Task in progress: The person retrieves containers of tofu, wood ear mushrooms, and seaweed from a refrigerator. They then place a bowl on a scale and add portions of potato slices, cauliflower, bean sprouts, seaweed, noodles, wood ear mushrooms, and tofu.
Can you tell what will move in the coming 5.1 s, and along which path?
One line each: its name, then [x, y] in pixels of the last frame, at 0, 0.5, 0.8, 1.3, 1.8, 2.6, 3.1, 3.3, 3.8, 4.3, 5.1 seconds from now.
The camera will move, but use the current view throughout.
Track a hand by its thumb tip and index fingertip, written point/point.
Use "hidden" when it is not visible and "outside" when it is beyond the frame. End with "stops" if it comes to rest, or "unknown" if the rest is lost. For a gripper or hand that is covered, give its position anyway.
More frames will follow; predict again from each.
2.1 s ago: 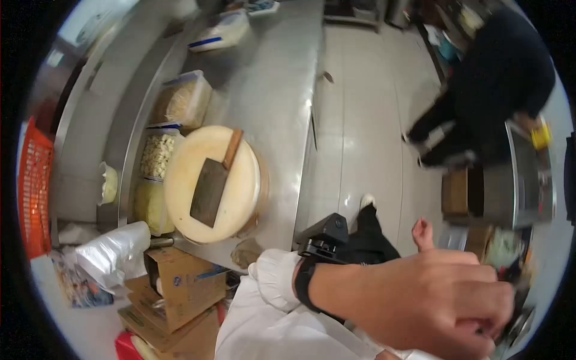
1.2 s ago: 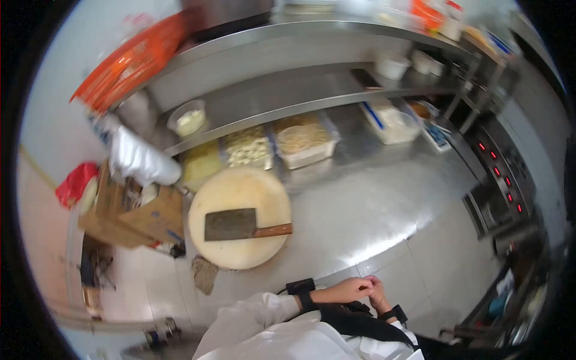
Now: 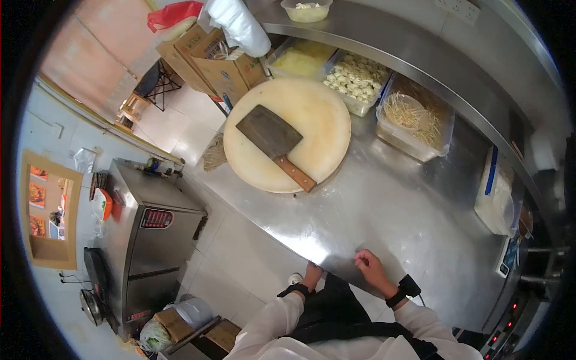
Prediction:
steel refrigerator door with red label: [162, 239] [162, 239] [162, 239] [162, 239] [162, 239] [178, 261] [209, 252] [211, 245] [216, 243] [215, 248] [201, 241]
clear tub of tofu cubes: hidden hidden hidden hidden hidden hidden [139, 249] [139, 249] [144, 240] [146, 267] [114, 257]
left hand: [323, 265]/[322, 261] [341, 279]/[338, 268] [337, 282]/[338, 267] [201, 290]/[202, 286] [133, 290]/[131, 291] [145, 301]/[148, 303] [171, 298]/[170, 297] [176, 298]/[175, 293] [175, 286]/[175, 284] [168, 286]/[170, 283] [171, 292]/[171, 289]
right hand: [357, 261]/[356, 259] [321, 301]/[320, 299] [313, 300]/[312, 298] [224, 295]/[221, 291] [163, 257]/[163, 257] [124, 289]/[124, 289] [148, 257]/[148, 258] [145, 236]/[146, 234] [144, 233]/[147, 232] [150, 266]/[149, 264] [111, 260]/[111, 260]

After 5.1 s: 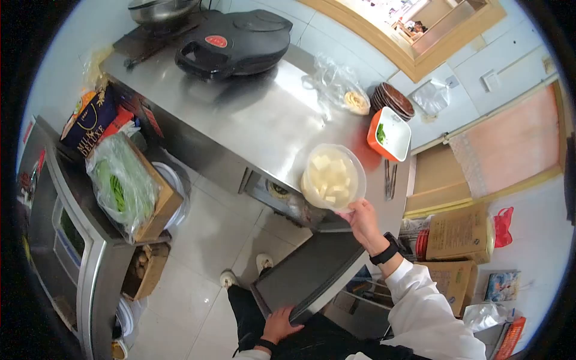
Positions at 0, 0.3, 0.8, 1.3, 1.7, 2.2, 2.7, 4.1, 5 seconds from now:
steel refrigerator door with red label: [311, 270] [311, 274] [307, 284] [300, 282] [302, 290] [303, 276] [299, 285] [310, 272] hidden
clear tub of tofu cubes: [332, 177] [348, 155] stops
tub of wood ear mushrooms: hidden hidden [283, 166] [287, 187] [274, 236] [281, 167] hidden [291, 118] [291, 118]
clear tub of yellow noodles: hidden hidden hidden hidden hidden hidden hidden [250, 237] [315, 190]
clear tub of green seaweed: hidden hidden hidden hidden hidden hidden hidden [260, 232] [318, 183]
left hand: [302, 325]/[292, 307] [300, 325]/[289, 308] [289, 314]/[280, 303] [276, 310]/[274, 303] [282, 312]/[280, 306] [286, 312]/[283, 306] [275, 313]/[274, 308] [260, 287]/[262, 284] [283, 189]/[294, 185]
right hand: [350, 203]/[346, 197] [366, 178]/[359, 178] [286, 171]/[286, 172] [297, 201]/[296, 199] [294, 247]/[295, 243] [300, 189]/[297, 187] [274, 210]/[273, 211] [282, 244]/[283, 236] [380, 178]/[374, 180]

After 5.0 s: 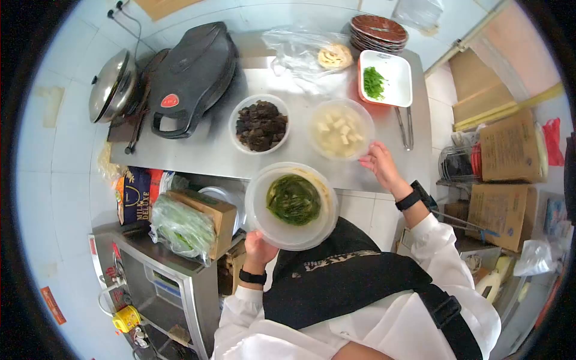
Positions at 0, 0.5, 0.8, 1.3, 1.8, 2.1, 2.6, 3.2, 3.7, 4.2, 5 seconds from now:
clear tub of tofu cubes: [340, 130] [350, 137] [393, 169] [459, 314] [481, 349] [497, 344] [506, 328] [511, 325] stops
clear tub of yellow noodles: [291, 209] [275, 177] [291, 162] [456, 276] [484, 304] [503, 295] [515, 307] [521, 310] [525, 304] [524, 305] [532, 290]
clear tub of green seaweed: [292, 201] [279, 171] [294, 157] [448, 251] [478, 288] [497, 282] [509, 298] [517, 300] [521, 294] [519, 296] [488, 354]
left hand: [258, 229]/[274, 210] [236, 199]/[253, 186] [244, 171]/[266, 161] [447, 272]/[453, 266] [487, 304]/[484, 298] [506, 294]/[503, 290] [517, 307]/[514, 305] [524, 310]/[522, 308] [529, 304]/[527, 301] [531, 304]/[528, 300] [536, 292]/[534, 284]
right hand: [377, 145]/[373, 147] [370, 158]/[368, 140] [413, 200]/[415, 177] [448, 340]/[456, 326] outside/[474, 356] [489, 355]/[489, 351] [503, 334]/[502, 333] [522, 305]/[520, 302] [521, 307]/[521, 304] [522, 312]/[520, 312] outside/[490, 358]

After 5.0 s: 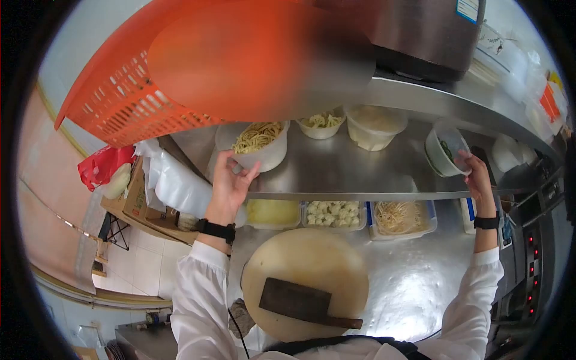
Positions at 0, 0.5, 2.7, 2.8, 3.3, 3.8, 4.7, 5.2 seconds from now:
tub of wood ear mushrooms: hidden hidden outside outside [233, 287] [297, 183] [312, 124] [312, 124]
clear tub of yellow noodles: [255, 144] [266, 130] [266, 130] [266, 130] [266, 130] [266, 130] [266, 130] hidden
clear tub of green seaweed: [447, 150] [420, 127] [420, 127] [420, 127] [420, 127] [420, 127] [420, 127] hidden
small clear bowl of cauliflower: [320, 122] [320, 122] [320, 122] [320, 122] [318, 127] [400, 172] [474, 158] [470, 165]
left hand: [233, 148]/[238, 151] [256, 259]/[265, 247] outside outside [225, 342]/[236, 343] [290, 216]/[295, 217] [336, 186]/[331, 173] outside
right hand: [468, 159]/[460, 153] [433, 179]/[430, 174] [392, 280]/[389, 278] [396, 247]/[393, 243] [332, 145]/[335, 132] [412, 196]/[421, 191] [478, 174]/[485, 170] outside

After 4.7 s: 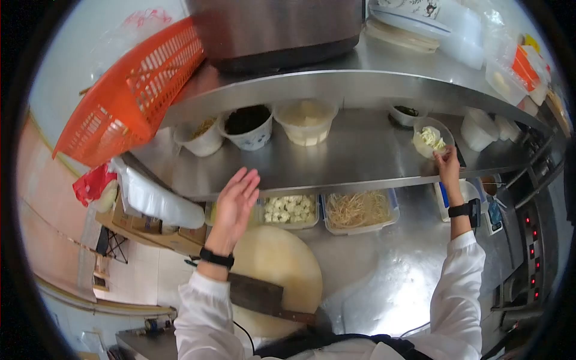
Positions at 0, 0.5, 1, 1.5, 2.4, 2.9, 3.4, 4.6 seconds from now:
plain steel refrigerator door: hidden hidden [287, 330] [304, 342] [255, 358] stops
left hand: [242, 182]/[245, 171] outside outside outside unknown
right hand: [436, 155]/[445, 150] outside [355, 351]/[353, 346] outside unknown

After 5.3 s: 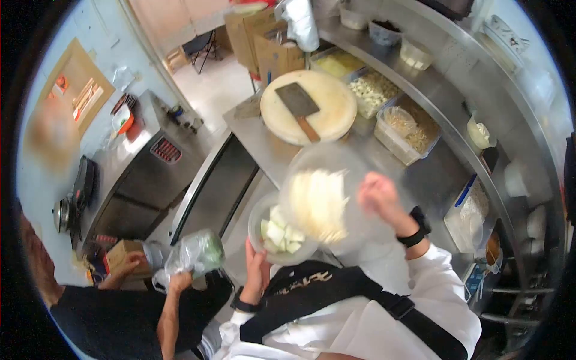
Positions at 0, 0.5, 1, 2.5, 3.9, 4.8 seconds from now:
small clear bowl of cauliflower: [480, 132] [480, 132] [480, 132] [480, 132] [472, 135] [364, 89]
clear tub of enoki mushrooms: [326, 198] [404, 143] [451, 76] [478, 76] [478, 76] hidden
clear tub of pale green melon chunks: [281, 230] [297, 213] [316, 206] [374, 179] [444, 91] [444, 91]
left hand: [264, 249]/[255, 229] [264, 239]/[277, 213] [298, 226]/[298, 204] [333, 224]/[337, 222] [333, 220]/[338, 221] [250, 251]/[248, 249]
right hand: [365, 187]/[367, 190] [433, 155]/[435, 160] [459, 86]/[456, 87] [411, 180]/[403, 163] [479, 156]/[483, 155] [374, 123]/[370, 117]

